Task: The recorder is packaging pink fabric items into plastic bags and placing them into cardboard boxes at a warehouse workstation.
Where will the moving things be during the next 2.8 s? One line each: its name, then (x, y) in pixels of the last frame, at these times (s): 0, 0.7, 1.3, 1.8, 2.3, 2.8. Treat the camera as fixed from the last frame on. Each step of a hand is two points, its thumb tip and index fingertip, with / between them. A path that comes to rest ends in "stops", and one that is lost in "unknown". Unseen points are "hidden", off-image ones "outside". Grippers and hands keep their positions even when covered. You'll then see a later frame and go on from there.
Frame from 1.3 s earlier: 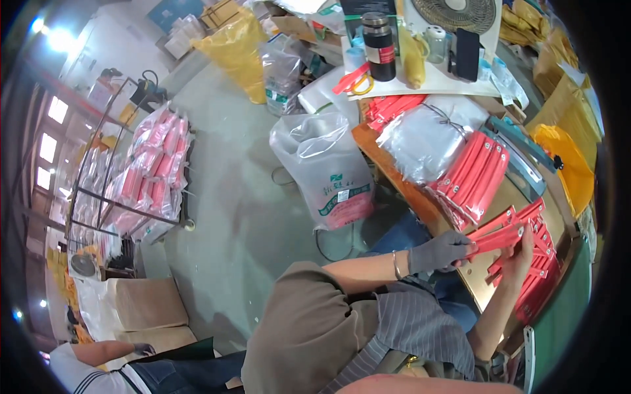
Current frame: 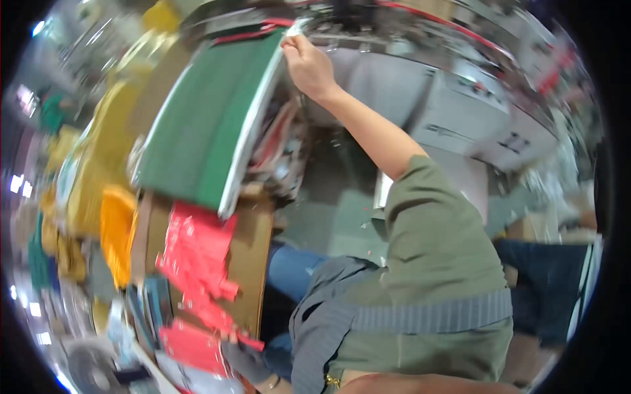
small bunch of pink packets: (225, 325) (210, 315) (206, 304) (200, 306) (206, 309) (206, 309)
long pink packet: hidden (205, 255) (205, 255) (215, 251) (205, 275) (205, 275)
left hand: (232, 335)/(226, 325) (138, 266)/(137, 268) (229, 305)/(218, 313) (222, 306)/(216, 309) (293, 319)/(289, 315) (284, 330)/(280, 326)
right hand: (290, 47)/(289, 51) (424, 58)/(431, 48) (241, 248)/(233, 242) (200, 239)/(193, 241) (310, 315)/(304, 313) (314, 319)/(312, 315)

